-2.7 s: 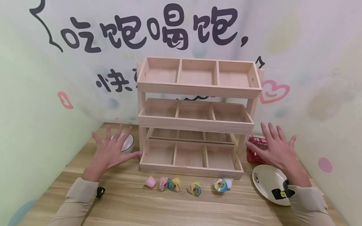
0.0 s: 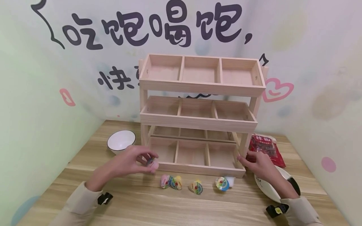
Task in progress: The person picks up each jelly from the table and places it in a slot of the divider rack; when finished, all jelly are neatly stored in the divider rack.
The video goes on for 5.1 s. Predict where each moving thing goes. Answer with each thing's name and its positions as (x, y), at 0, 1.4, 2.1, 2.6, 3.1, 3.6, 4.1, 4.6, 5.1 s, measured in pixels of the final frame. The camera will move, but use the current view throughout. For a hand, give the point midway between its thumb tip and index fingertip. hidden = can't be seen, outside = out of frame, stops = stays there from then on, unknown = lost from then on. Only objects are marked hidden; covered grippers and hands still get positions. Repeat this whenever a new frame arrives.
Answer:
pink jelly cup: (153, 165) (155, 152) hidden hidden (153, 151) stops
pink jelly cup: (165, 181) (165, 181) (165, 181) (165, 181) (165, 181) (165, 182) (166, 182) (168, 170) (168, 152)
left hand: (156, 165) (158, 155) (157, 155) (170, 169) (168, 182) (169, 185) (169, 184) (170, 172) (170, 152)

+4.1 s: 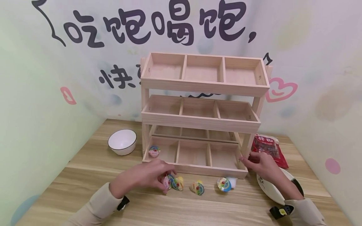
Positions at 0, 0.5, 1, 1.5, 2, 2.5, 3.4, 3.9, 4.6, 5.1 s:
pink jelly cup: (167, 182) (169, 170) (169, 152) (166, 150) stops
left hand: (171, 184) (172, 172) (172, 152) (170, 151) (170, 151) (170, 151) (173, 151) (182, 177) (187, 179) (188, 181)

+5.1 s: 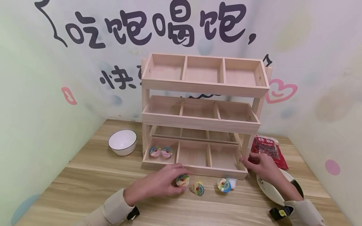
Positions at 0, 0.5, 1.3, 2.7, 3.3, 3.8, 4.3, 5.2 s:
yellow jelly cup: (183, 181) (189, 165) (185, 153) stops
left hand: (188, 182) (191, 167) (188, 155) (190, 158) (190, 158) (189, 157) (191, 156) (198, 190)

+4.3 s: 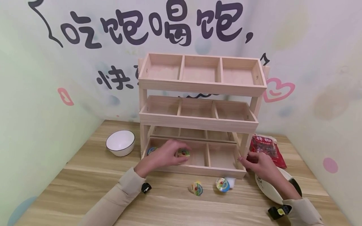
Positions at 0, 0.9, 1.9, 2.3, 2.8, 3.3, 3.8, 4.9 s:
yellow jelly cup: (196, 188) (197, 188) (195, 182) (196, 183) (202, 165) (199, 153) (197, 155) (195, 156)
left hand: (189, 156) (196, 190) (197, 182) (196, 183) (202, 167) (200, 154) (198, 157) (198, 157)

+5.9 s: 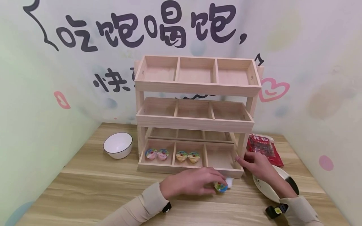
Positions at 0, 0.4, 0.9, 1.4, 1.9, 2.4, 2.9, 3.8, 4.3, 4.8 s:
blue-lidded yellow jelly cup: (221, 186) (221, 186) (221, 188) (222, 190) (223, 188) (216, 162) (215, 157) stops
left hand: (220, 190) (219, 189) (219, 190) (222, 192) (225, 191) (220, 165) (217, 159) (214, 159) (214, 159) (220, 167)

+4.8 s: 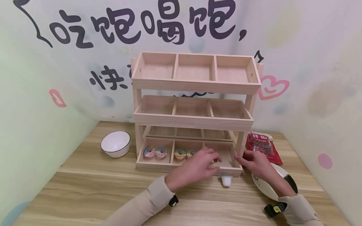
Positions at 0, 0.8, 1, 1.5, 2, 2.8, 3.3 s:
white jelly cup: (226, 181) (226, 181) (223, 182) (224, 182) (224, 183) (225, 157) (224, 159)
left hand: (219, 166) (228, 181) (227, 184) (225, 186) (228, 181) (229, 157) (227, 159)

